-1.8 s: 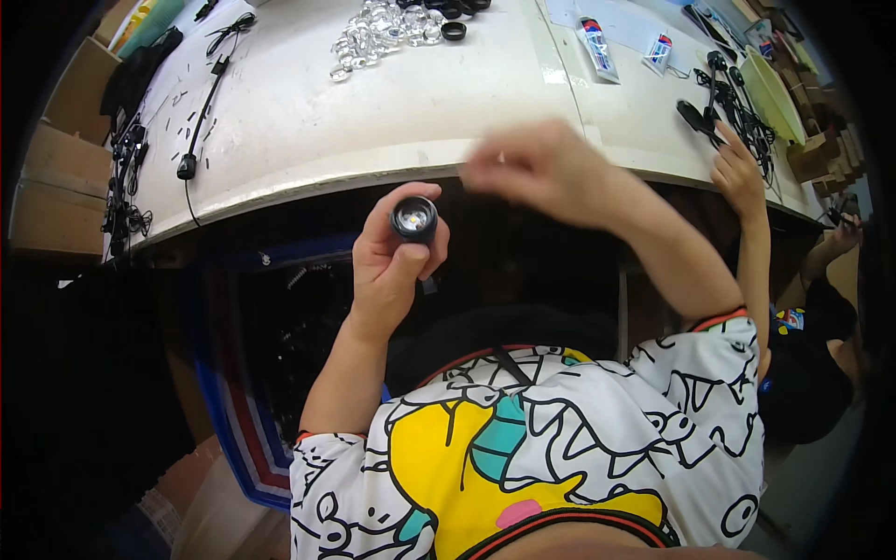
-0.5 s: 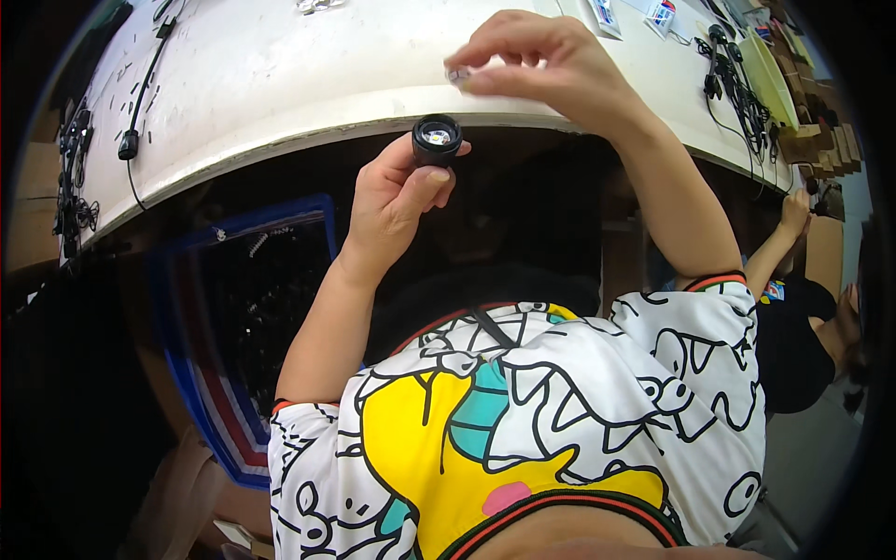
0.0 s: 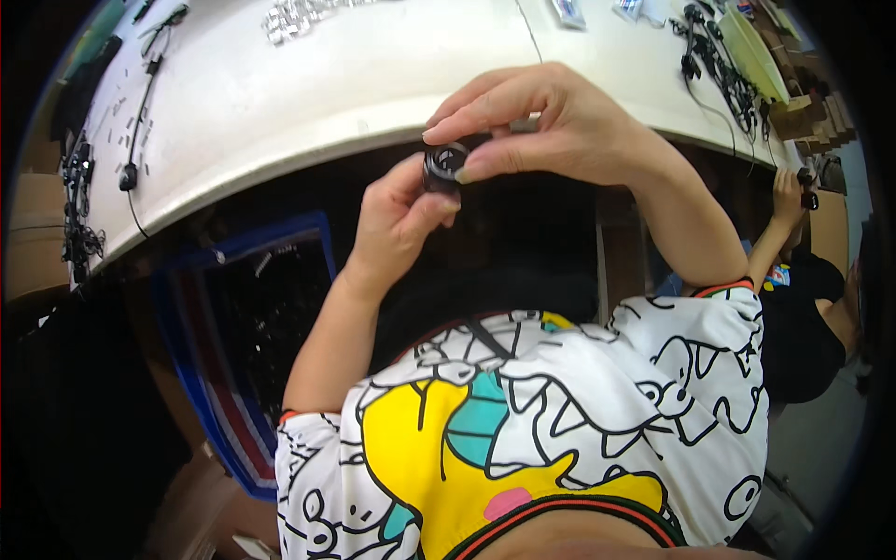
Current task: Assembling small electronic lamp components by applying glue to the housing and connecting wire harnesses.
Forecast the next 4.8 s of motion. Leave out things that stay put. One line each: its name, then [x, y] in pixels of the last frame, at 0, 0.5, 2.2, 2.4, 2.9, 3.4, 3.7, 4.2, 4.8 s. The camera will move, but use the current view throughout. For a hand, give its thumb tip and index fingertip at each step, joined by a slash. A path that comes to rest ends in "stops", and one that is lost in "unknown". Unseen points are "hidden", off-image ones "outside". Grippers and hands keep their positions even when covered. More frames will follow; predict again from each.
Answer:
black gooseneck lamp with cable: [444, 171] [411, 190] [515, 230] [520, 217] [518, 217] [520, 211] [534, 219] [525, 221] [542, 208]
clear round lens: [447, 157] [412, 182] hidden hidden hidden hidden hidden hidden hidden
black retaining ring: hidden outside [547, 253] [553, 221] [549, 237] [540, 216] [550, 230] [542, 234] [550, 209]
left hand: [457, 190]/[461, 171] [424, 211]/[437, 184] [524, 249]/[532, 223] [529, 243]/[530, 223] [527, 241]/[530, 219] [525, 235]/[528, 212] [536, 245]/[542, 224] [536, 244]/[535, 218] [552, 239]/[537, 205]
right hand: [473, 170]/[442, 141] outside [556, 252]/[539, 209] [552, 240]/[553, 190] [564, 232]/[537, 203] [551, 234]/[542, 180] [566, 231]/[548, 190] [561, 231]/[539, 197] [557, 212]/[555, 167]

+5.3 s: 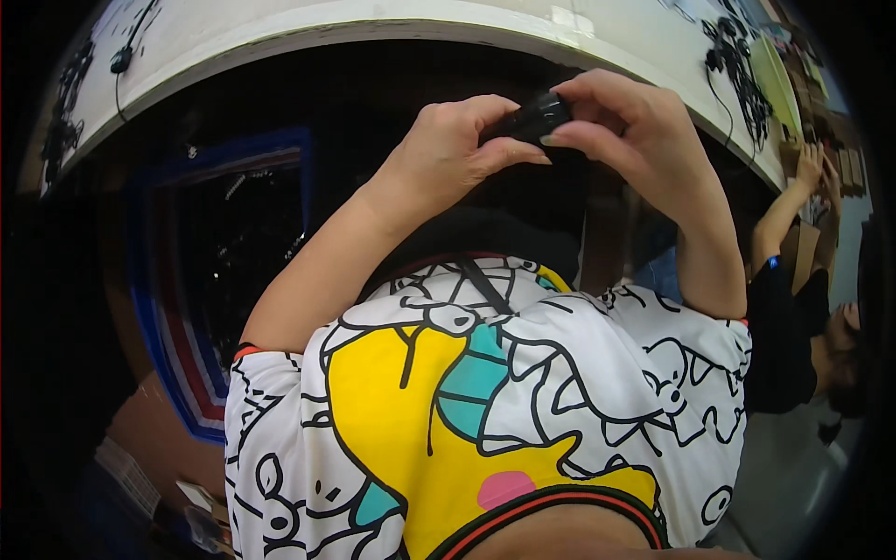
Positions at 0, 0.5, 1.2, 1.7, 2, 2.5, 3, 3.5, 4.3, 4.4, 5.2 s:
black gooseneck lamp with cable: [524, 123] [660, 73] hidden [699, 4] hidden [731, 72] hidden hidden hidden hidden hidden
black gooseneck lamp with cable: outside outside outside outside outside outside [154, 3] hidden [335, 30] [339, 44] [309, 78]
black retaining ring: [554, 111] [689, 65] hidden hidden hidden hidden hidden hidden hidden hidden hidden
left hand: [538, 161]/[521, 132] outside [522, 210]/[517, 204] unknown
right hand: [563, 130]/[570, 99] [566, 59]/[544, 38] unknown

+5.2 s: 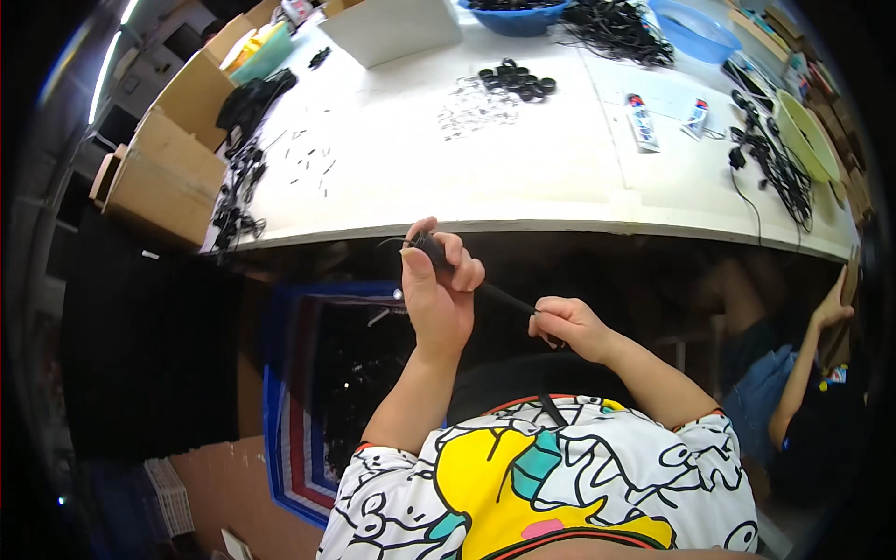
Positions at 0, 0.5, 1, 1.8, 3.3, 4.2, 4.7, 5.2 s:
black gooseneck lamp with cable: [487, 288] [384, 297] [511, 285] [534, 299] [539, 312] [533, 296] [532, 288] [538, 282]
left hand: [399, 254]/[433, 217] [326, 250]/[354, 209] [519, 287]/[520, 253] [553, 329]/[551, 286] [539, 317]/[540, 310] [528, 291]/[535, 289] [531, 293]/[535, 290] [535, 283]/[540, 284]
right hand: [535, 323]/[538, 341] [570, 320]/[569, 317] [527, 265]/[520, 242] [534, 283]/[529, 275] [559, 307]/[558, 301] [557, 289]/[555, 281] [559, 294]/[555, 286] [563, 299]/[556, 287]

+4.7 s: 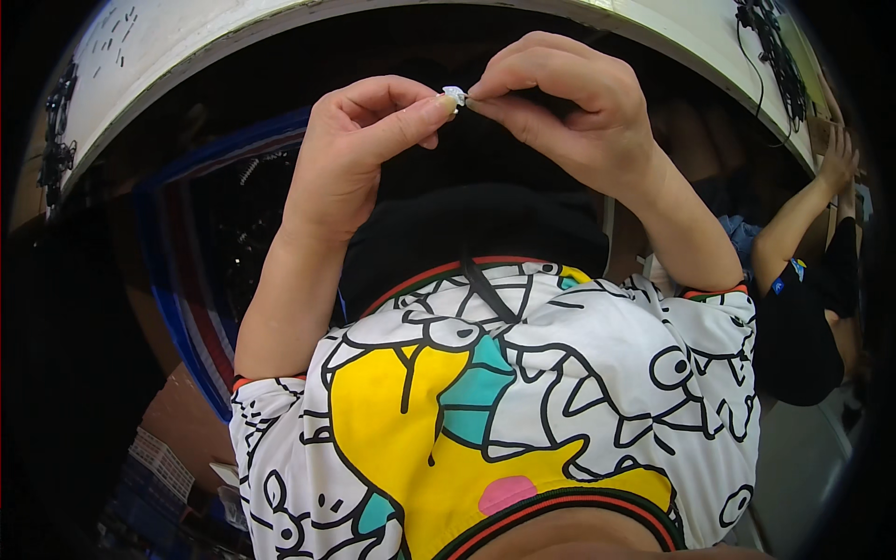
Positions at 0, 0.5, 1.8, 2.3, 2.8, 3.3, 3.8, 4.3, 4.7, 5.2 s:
black gooseneck lamp with cable: [456, 99] [462, 81] [483, 113] [534, 123] [416, 44] [405, 18] [432, 53] [450, 98] [462, 100] [457, 103]
large white glue tube: outside outside outside outside outside outside [521, 88] [522, 145] [533, 154] [533, 160]
left hand: [441, 110]/[447, 104] [447, 92]/[455, 93] [466, 117]/[473, 116] [541, 160]/[522, 78] [456, 42]/[442, 29] [472, 26]/outside [508, 68]/[499, 44] [513, 120]/[501, 94] [527, 125]/[516, 103] [520, 127]/[507, 110]
right hand: [494, 111]/[488, 97] [500, 119]/[489, 99] [519, 126]/[505, 111] [554, 23]/[520, 16] [544, 120]/[522, 115] outside [531, 61]/[537, 56] [510, 108]/[533, 105] [525, 111]/[544, 115] [521, 110]/[543, 121]

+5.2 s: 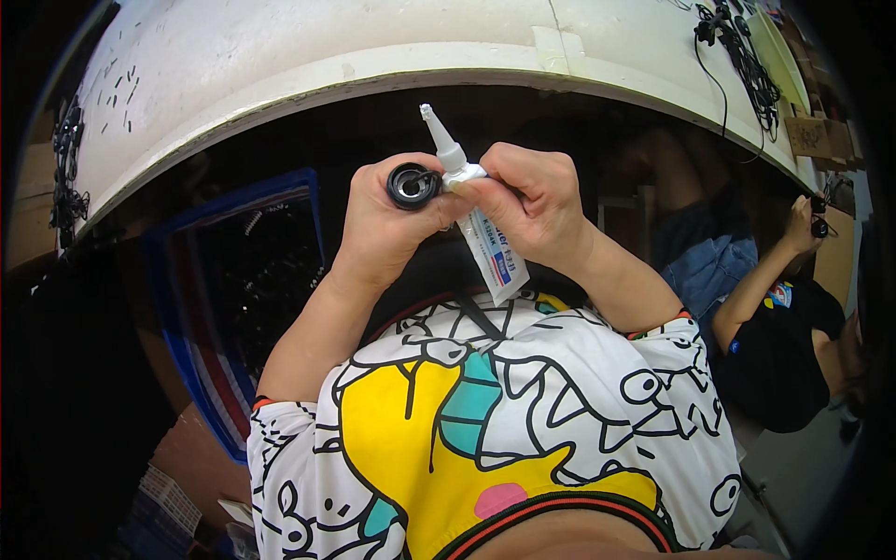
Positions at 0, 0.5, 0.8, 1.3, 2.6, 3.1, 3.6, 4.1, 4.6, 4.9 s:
black gooseneck lamp with cable: [413, 186] [423, 179] [428, 175] [428, 185] [393, 156] [340, 133] [380, 84] [427, 126] [292, 78] [258, 116]
large white glue tube: [483, 231] [495, 228] [560, 224] [600, 240] [609, 5] outside stops
left hand: [469, 203]/[459, 187] [481, 199]/[470, 183] [489, 208]/[479, 176] [482, 216]/[477, 174] [424, 198]/[430, 105] [363, 176]/[372, 39] [411, 94]/outside [464, 168]/[462, 45] [315, 98]/[318, 21] [228, 159]/[310, 55]
right hand: [468, 188]/[490, 194] [477, 180]/[495, 185] [539, 174]/[539, 192] [557, 163]/[539, 207] outside [461, 224]/[436, 172] [438, 209]/[438, 209] [435, 223]/[425, 222] outside outside

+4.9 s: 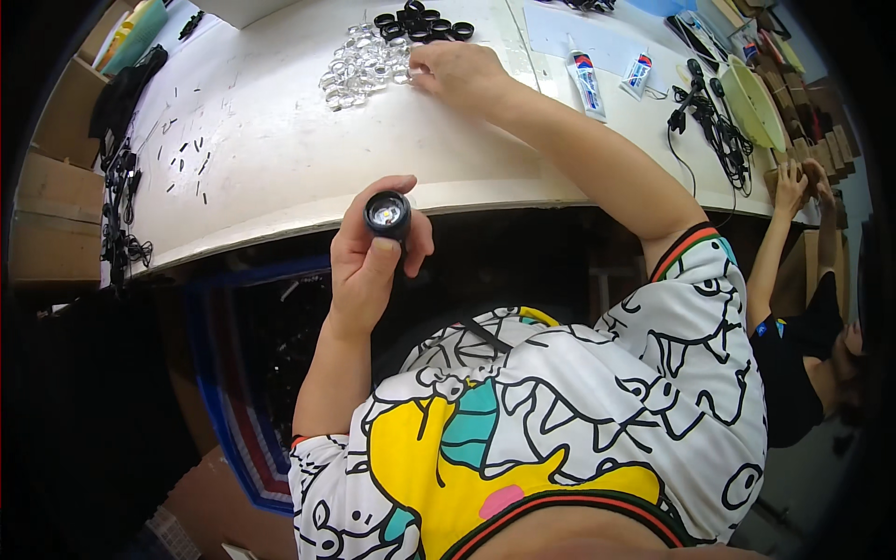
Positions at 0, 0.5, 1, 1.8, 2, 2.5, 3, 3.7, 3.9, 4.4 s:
black gooseneck lamp with cable: [388, 216] [385, 208] [397, 199] [434, 202] [419, 205] [402, 213] [410, 216] [454, 215] [456, 218] [473, 221]
clear round lens: hidden [415, 69] [432, 118] [432, 191] [419, 197] [402, 206] [409, 208] [460, 199] [464, 201] hidden
black retaining ring: hidden hidden hidden hidden hidden [476, 32] [459, 110] [462, 201] [466, 202] [487, 204]
left hand: [387, 241]/[407, 175] [379, 223]/[409, 176] [395, 222]/[423, 194] [441, 222]/[449, 205] [425, 220]/[439, 198] [407, 229]/[426, 207] [419, 236]/[433, 210] [459, 232]/[468, 223] [464, 235]/[472, 224] [476, 244]/[481, 223]
right hand: [417, 75]/[422, 64] [420, 73]/[423, 64] [437, 126]/[440, 111] [457, 193]/[430, 177] [453, 83]/[441, 59] [476, 35]/[480, 26] [460, 96]/[473, 84] [475, 218]/[454, 189] [480, 222]/[461, 191] [490, 231]/[495, 194]

